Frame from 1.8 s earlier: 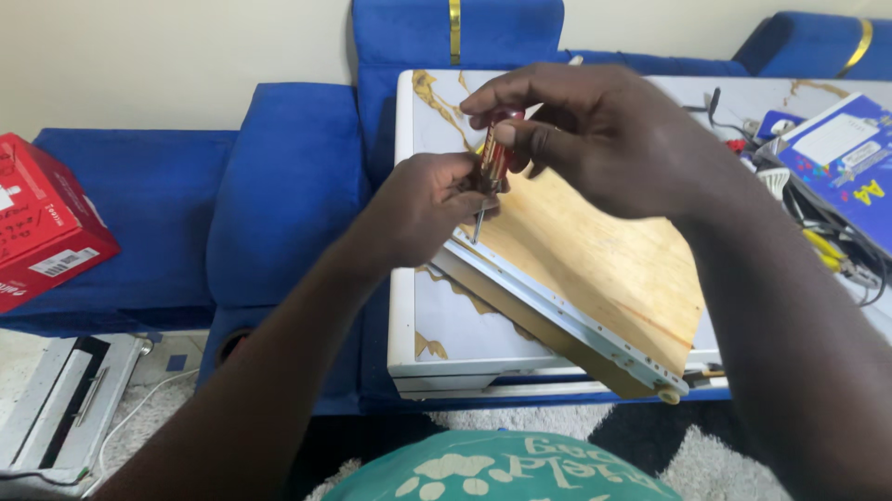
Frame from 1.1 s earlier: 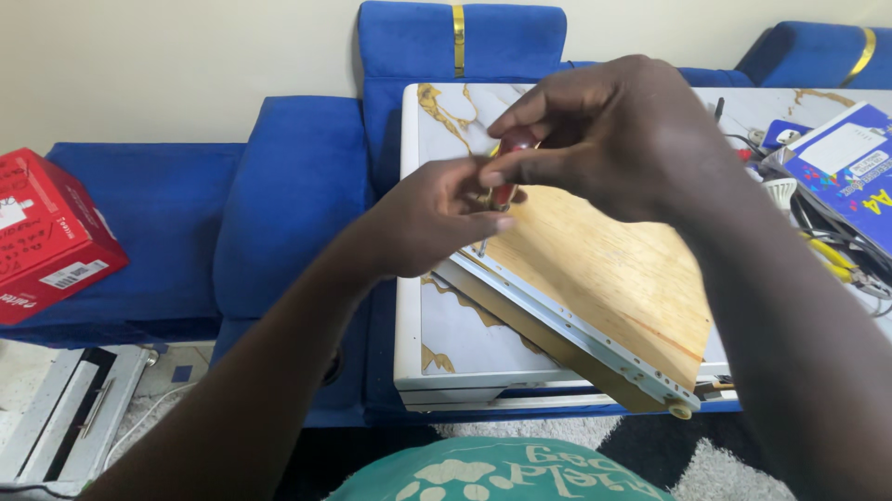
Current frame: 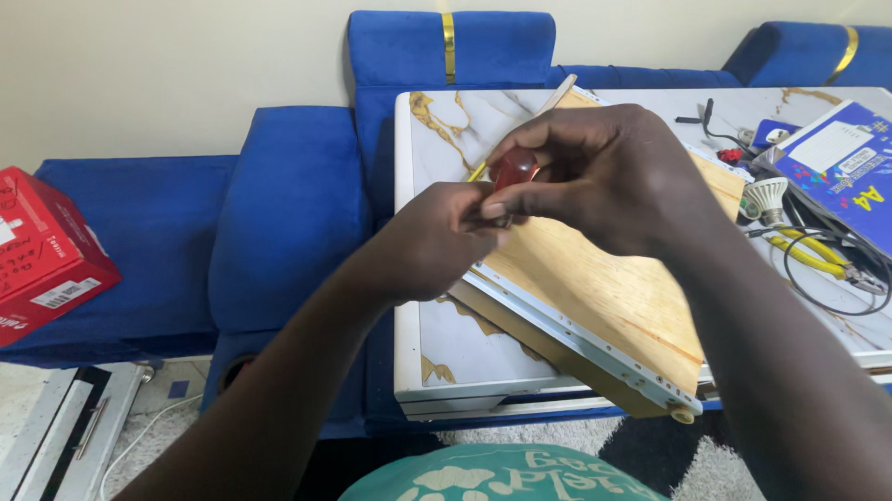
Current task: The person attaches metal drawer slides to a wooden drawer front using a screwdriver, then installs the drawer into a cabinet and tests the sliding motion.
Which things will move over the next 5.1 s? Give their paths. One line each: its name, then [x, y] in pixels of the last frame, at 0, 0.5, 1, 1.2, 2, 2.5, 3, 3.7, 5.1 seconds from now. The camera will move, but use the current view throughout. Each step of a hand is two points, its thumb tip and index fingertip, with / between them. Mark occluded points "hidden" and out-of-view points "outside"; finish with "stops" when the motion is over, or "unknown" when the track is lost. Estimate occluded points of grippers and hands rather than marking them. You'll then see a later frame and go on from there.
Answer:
red-handled screwdriver: [507, 188] [500, 201] [517, 184] [518, 180] [515, 180] [513, 197] [515, 206] [521, 178] [789, 281]
left hand: [513, 239]/[523, 223] [490, 239]/[499, 227] [512, 225]/[522, 212] [516, 233]/[529, 203] [519, 240]/[518, 203] [519, 232]/[528, 214] [529, 245]/[522, 208] [525, 243]/[519, 206] [617, 354]/[604, 322]
right hand: [501, 205]/[501, 170] [500, 213]/[479, 175] [504, 205]/[505, 153] [512, 192]/[507, 149] [495, 193]/[534, 169] [529, 193]/[507, 166] [492, 195]/[544, 168] [480, 169]/[544, 167] [842, 269]/[864, 241]

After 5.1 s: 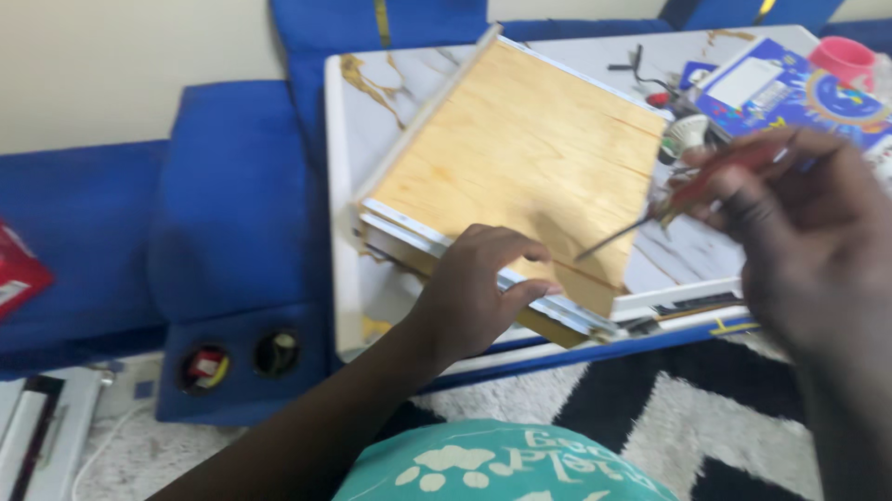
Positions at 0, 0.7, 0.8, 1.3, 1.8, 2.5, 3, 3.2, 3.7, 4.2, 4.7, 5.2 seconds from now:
red-handled screwdriver: [686, 195] [655, 250] [651, 249] [619, 252] [606, 235] [608, 238] [780, 204] [722, 199] [684, 159] [688, 188] stops
wooden drawer with white front: [513, 174] [513, 174] [513, 174] [513, 174] [513, 174] [513, 174] [513, 174] [608, 212] [593, 194] [556, 190] [537, 94] [655, 136]
left hand: [548, 291]/[536, 262] [572, 311]/[564, 287] [575, 310]/[565, 289] [618, 316]/[604, 273] [610, 294]/[605, 300] [615, 298]/[630, 275] [508, 288]/[485, 287] [473, 284]/[453, 297] [454, 249]/[453, 260] [459, 232]/[454, 241] [310, 169]/[406, 126] [469, 173]/[481, 116]
right hand: [728, 176]/[747, 148] [699, 253]/[711, 212] [684, 260]/[702, 212] [607, 254]/[639, 226] [601, 260]/[663, 252] [647, 273]/[661, 228] [810, 181]/[837, 190] [717, 195]/[744, 201] [688, 149]/[708, 142] [563, 51]/[577, 82] outside [770, 32]/[745, 11]

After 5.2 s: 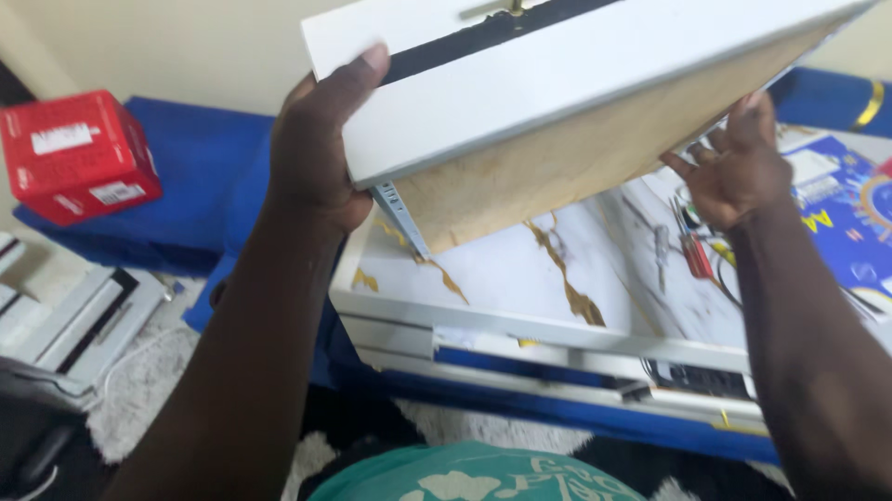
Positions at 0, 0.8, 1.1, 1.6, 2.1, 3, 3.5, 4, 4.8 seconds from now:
wooden drawer with white front: [571, 118] outside outside outside outside [555, 442] [551, 414] [547, 405] [561, 396]
left hand: [363, 49]/[407, 41] outside outside outside outside [448, 483]/[439, 438] [450, 451]/[449, 416] [445, 436]/[445, 404] [461, 418]/[464, 397]
right hand: [753, 92]/[750, 77] outside/[794, 425] outside outside outside outside outside/[609, 495] outside/[603, 493] [638, 476]/[626, 465]

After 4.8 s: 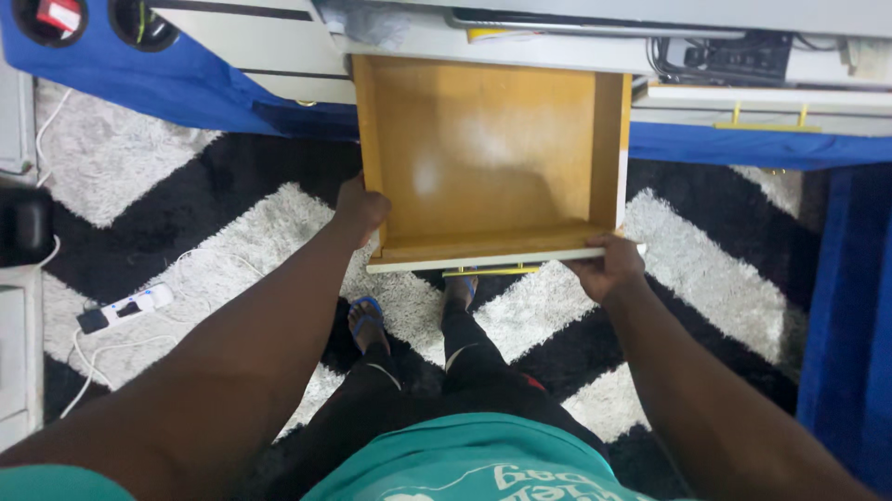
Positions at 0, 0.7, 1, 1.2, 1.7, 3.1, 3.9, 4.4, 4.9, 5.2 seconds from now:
wooden drawer with white front: [495, 160] [471, 160] [477, 156] [482, 142] [473, 159] [466, 177] [470, 192] [464, 179] [459, 181] [456, 178]
left hand: [388, 200]/[391, 175] [359, 169]/[362, 160] [351, 144]/[356, 140] [363, 159]/[362, 158] [364, 180]/[360, 180] [355, 176]/[361, 170] [357, 222]/[363, 212] [357, 197]/[364, 185] [342, 191]/[344, 190] [345, 180]/[344, 172]
right hand: [590, 240]/[581, 229] [566, 240]/[555, 229] [567, 230]/[557, 221] [578, 225]/[568, 218] [572, 233]/[561, 225] [565, 238]/[555, 231] [566, 278]/[561, 262] [550, 262]/[564, 244] [555, 260]/[549, 248] [557, 257]/[554, 249]

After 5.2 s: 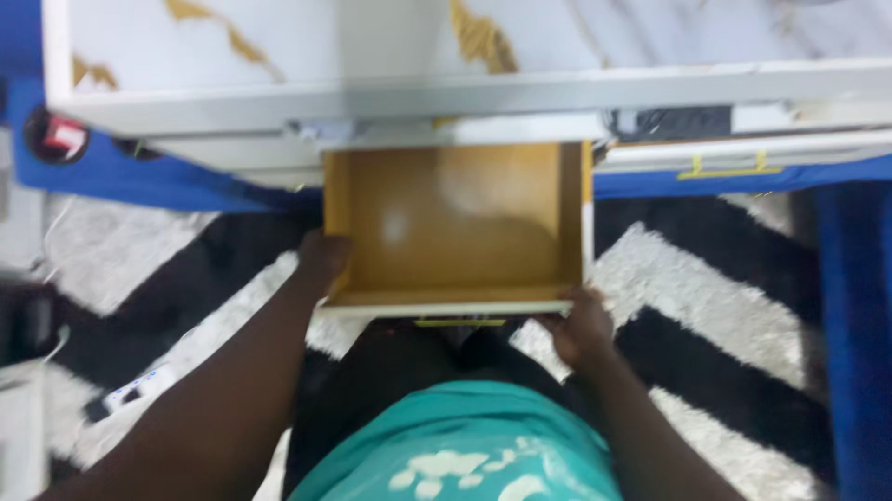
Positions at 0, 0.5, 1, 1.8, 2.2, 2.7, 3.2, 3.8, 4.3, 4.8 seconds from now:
wooden drawer with white front: [457, 225] [478, 253] [470, 255] [469, 212] [467, 215] [473, 204] [467, 202] [472, 236] [472, 230] [477, 211]
left hand: [351, 240]/[350, 233] [380, 283]/[380, 278] [363, 285]/[364, 278] [360, 251]/[364, 233] [359, 240]/[366, 228] [360, 230]/[365, 228] [353, 229]/[349, 232] [362, 252]/[368, 246] [408, 252]/[392, 232] [432, 299]/[437, 292]
right hand: [570, 293]/[567, 284] [593, 316]/[588, 299] [606, 359]/[598, 325] [570, 256]/[567, 229] [565, 249]/[560, 220] [583, 206]/[569, 200] [595, 231]/[591, 228] [581, 234]/[576, 234] [564, 284]/[587, 246] [504, 306]/[492, 276]

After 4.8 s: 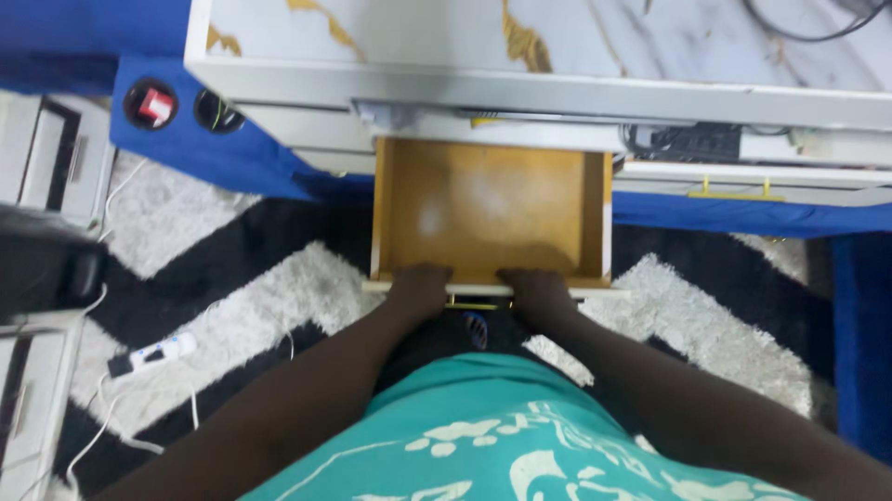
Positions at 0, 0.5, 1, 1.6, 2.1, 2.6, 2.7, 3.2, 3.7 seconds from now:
wooden drawer with white front: [491, 216] [481, 229] [489, 220] [484, 239] [490, 235] [468, 232] [482, 229] [474, 226] [462, 236]
left hand: [441, 292]/[446, 287] [431, 295]/[436, 291] [446, 297]/[452, 286] [445, 288]/[419, 249] [392, 240]/[394, 216] [377, 215]/[378, 205] [380, 215]/[372, 214] [383, 224]/[359, 212] [423, 274]/[413, 252]
right hand: [508, 305]/[498, 277] [489, 320]/[487, 285] [501, 311]/[498, 280] [506, 331]/[504, 298] [500, 338]/[499, 293] [487, 308]/[473, 276] [488, 309]/[473, 277] [499, 304]/[490, 270] [725, 208]/[667, 219]

